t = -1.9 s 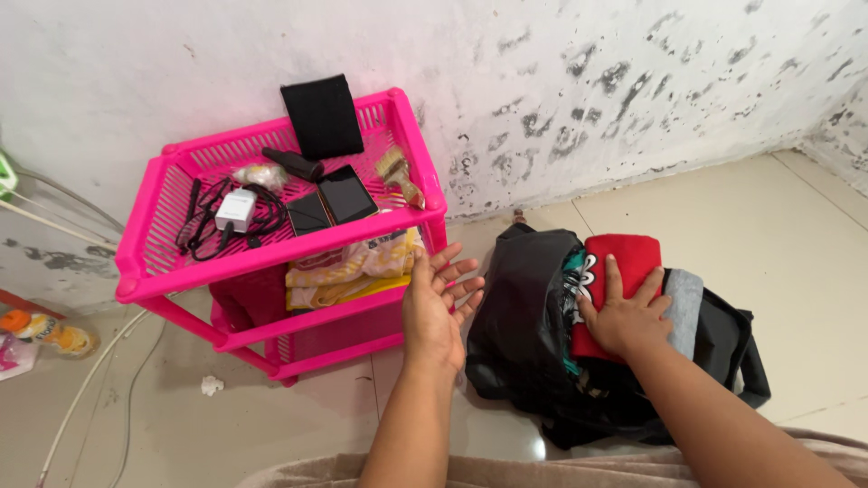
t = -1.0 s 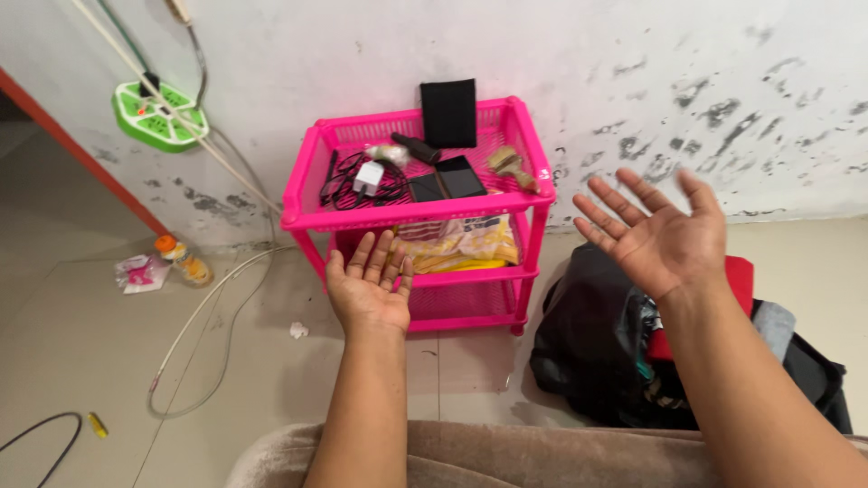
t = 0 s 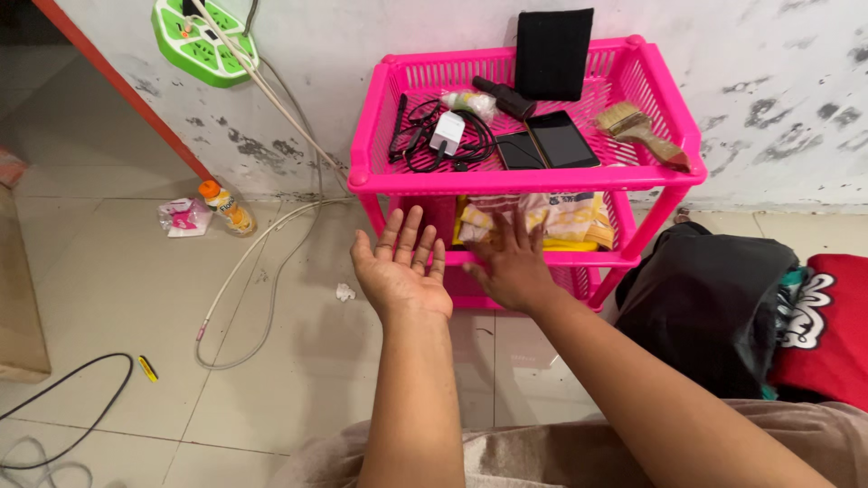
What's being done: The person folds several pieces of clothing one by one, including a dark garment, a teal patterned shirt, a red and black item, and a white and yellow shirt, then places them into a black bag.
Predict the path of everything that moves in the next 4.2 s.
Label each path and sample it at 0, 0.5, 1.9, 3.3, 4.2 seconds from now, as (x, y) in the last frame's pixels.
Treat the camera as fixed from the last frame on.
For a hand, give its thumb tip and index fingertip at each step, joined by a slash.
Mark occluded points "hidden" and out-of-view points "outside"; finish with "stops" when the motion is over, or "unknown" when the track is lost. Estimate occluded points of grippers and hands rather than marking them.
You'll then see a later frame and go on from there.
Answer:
white and yellow printed shirt: (540, 220) (525, 221) (626, 316) (660, 344) (695, 335)
left hand: (357, 235)/(400, 211) (425, 233)/(452, 232) (518, 231)/(460, 184) (708, 278)/(662, 239) (532, 210)/(533, 242)
right hand: (468, 269)/(470, 241) (522, 235)/(530, 227) (668, 240)/(641, 220) (709, 222)/(679, 222) (810, 176)/(785, 174)

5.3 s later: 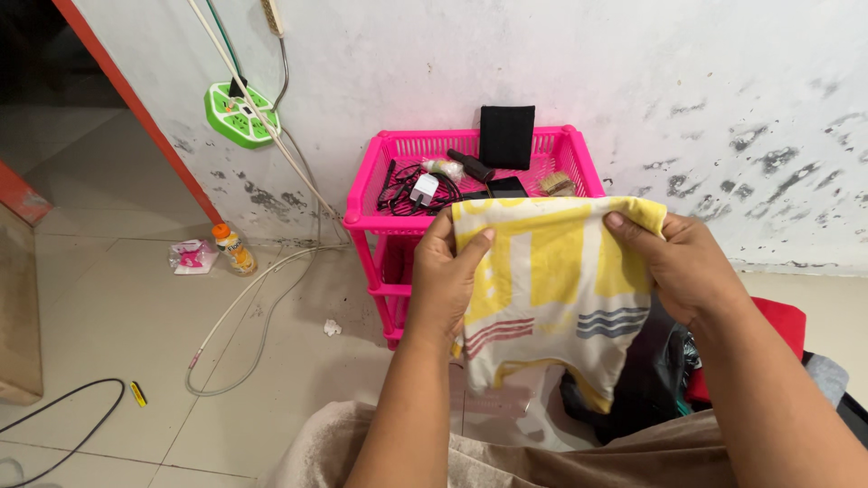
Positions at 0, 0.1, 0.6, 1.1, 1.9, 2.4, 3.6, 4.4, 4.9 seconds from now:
white and yellow printed shirt: (549, 291) (548, 291) (537, 306) (532, 307) (542, 286) (547, 301) (541, 302) (538, 293) (539, 282)
left hand: (488, 233)/(486, 214) (486, 228)/(485, 212) (487, 238)/(494, 233) (484, 245)/(483, 228) (480, 249)/(466, 211) (485, 247)/(497, 242) (442, 270)/(454, 259) (474, 270)/(462, 233) (461, 258)/(459, 237)
right hand: (615, 221)/(602, 219) (610, 224)/(596, 225) (596, 238)/(588, 240) (602, 238)/(591, 236) (611, 211)/(588, 212) (605, 254)/(587, 237) (609, 271)/(611, 271) (603, 280)/(594, 230) (612, 244)/(599, 228)

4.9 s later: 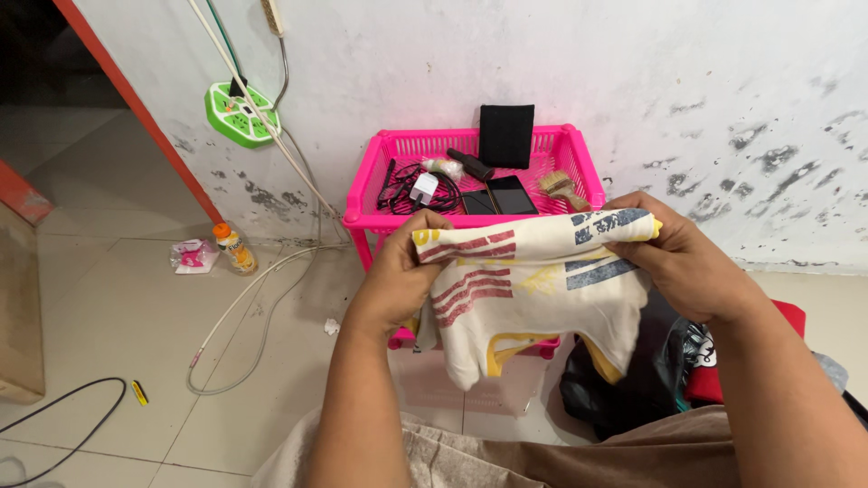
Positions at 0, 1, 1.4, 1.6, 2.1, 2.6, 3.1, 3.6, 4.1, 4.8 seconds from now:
white and yellow printed shirt: (537, 278) (535, 283) (536, 269) (531, 266) (556, 284) (540, 271) (552, 254) (538, 289) (509, 266) (542, 297)
left hand: (459, 254)/(457, 232) (466, 272)/(462, 241) (458, 281)/(448, 252) (456, 268)/(444, 248) (455, 298)/(468, 265) (470, 290)/(456, 233) (482, 301)/(462, 262) (535, 263)/(525, 233) (434, 219)/(448, 204) (472, 248)/(456, 233)
right hand: (611, 239)/(598, 223) (607, 235)/(589, 234) (608, 249)/(601, 210) (609, 242)/(601, 218) (617, 239)/(614, 212) (611, 242)/(605, 202) (605, 240)/(601, 206) (588, 226)/(580, 192) (577, 245)/(558, 232) (595, 226)/(572, 218)

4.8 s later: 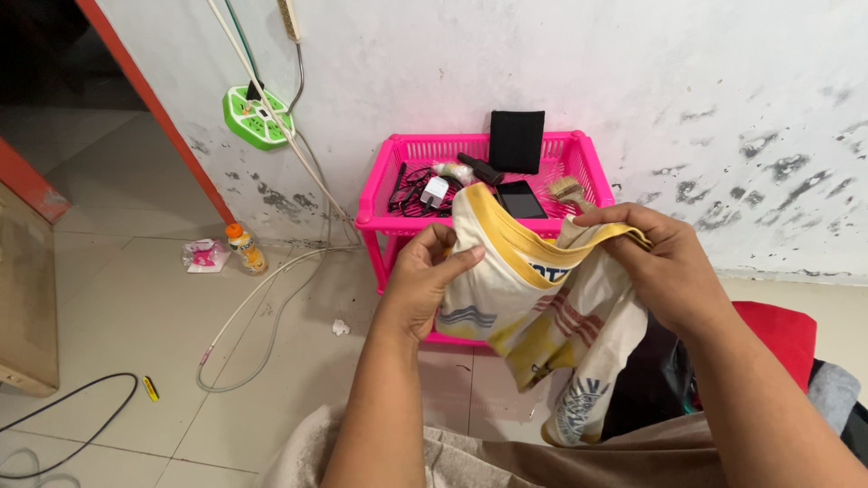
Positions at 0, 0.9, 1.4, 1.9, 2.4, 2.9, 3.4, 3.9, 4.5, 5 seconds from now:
white and yellow printed shirt: (549, 301) (531, 304) (528, 299) (507, 307) (507, 311) (512, 313) (504, 304) (513, 306) (524, 314) (524, 311)
left hand: (481, 251)/(465, 237) (452, 228)/(469, 223) (452, 223)/(471, 218) (445, 225)/(465, 218) (455, 227)/(476, 225) (464, 232)/(482, 222) (433, 219)/(451, 209) (439, 223)/(457, 216) (444, 223)/(463, 217) (444, 228)/(463, 215)
right hand: (602, 232)/(580, 224) (624, 267)/(609, 255) (646, 233)/(613, 219) (584, 251)/(583, 235) (575, 236)/(595, 231) (585, 237)/(578, 217) (582, 294)/(593, 281) (581, 271)/(576, 248) (592, 269)/(591, 280) (595, 290)/(589, 277)

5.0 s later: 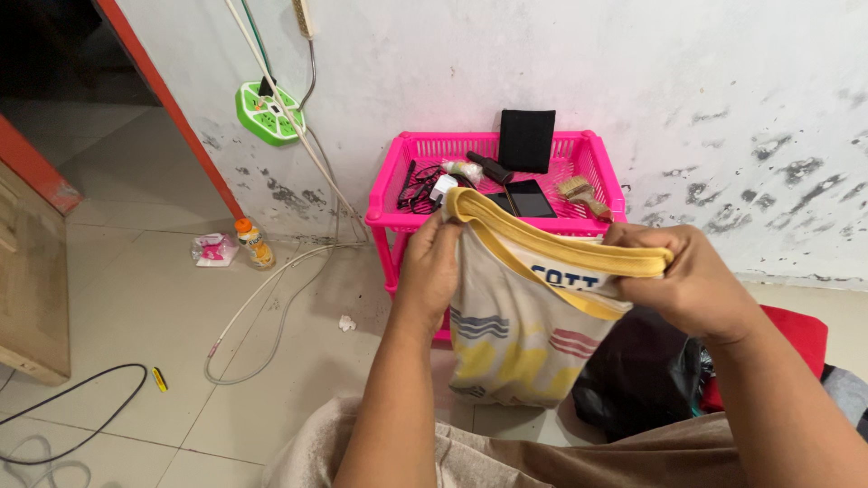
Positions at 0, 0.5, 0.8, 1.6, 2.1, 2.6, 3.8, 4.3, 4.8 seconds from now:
white and yellow printed shirt: (536, 306) (545, 309) (555, 324) (555, 333) (552, 336) (559, 330) (595, 180) (615, 209) (600, 265)
left hand: (457, 222)/(476, 209) (478, 220)/(496, 206) (497, 258)/(513, 224) (489, 274)/(489, 261) (500, 280)/(486, 269) (532, 284)/(532, 248) (521, 232)/(526, 227) (574, 325)/(585, 254) (561, 279)/(580, 255)
right hand: (609, 287)/(604, 274) (623, 278)/(589, 232) (633, 275)/(601, 240) (623, 275)/(596, 255) (623, 280)/(595, 256) (634, 284)/(616, 250) outside outside (651, 78)/(689, 53)

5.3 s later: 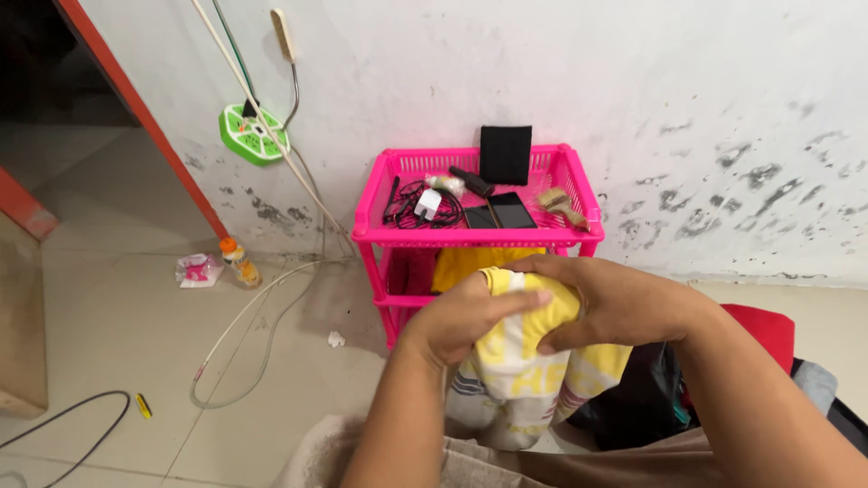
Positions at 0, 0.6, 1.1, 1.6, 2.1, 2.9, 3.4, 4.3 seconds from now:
white and yellow printed shirt: (536, 352) (557, 337) (572, 310) (545, 317) (558, 304) (521, 280) (516, 289) (530, 265)
left hand: (537, 305)/(550, 290) (426, 255)/(419, 254) (473, 291)/(517, 279) (449, 254)/(537, 241) (544, 293)/(536, 259) (435, 241)/(467, 244) (456, 256)/(459, 255) (439, 244)/(442, 234)
right hand: (544, 353)/(513, 274) (556, 287)/(535, 282) (589, 325)/(543, 297) (562, 262)/(551, 252) (575, 303)/(548, 252) (552, 269)/(537, 267) (548, 251)/(563, 268) (598, 243)/(592, 245)

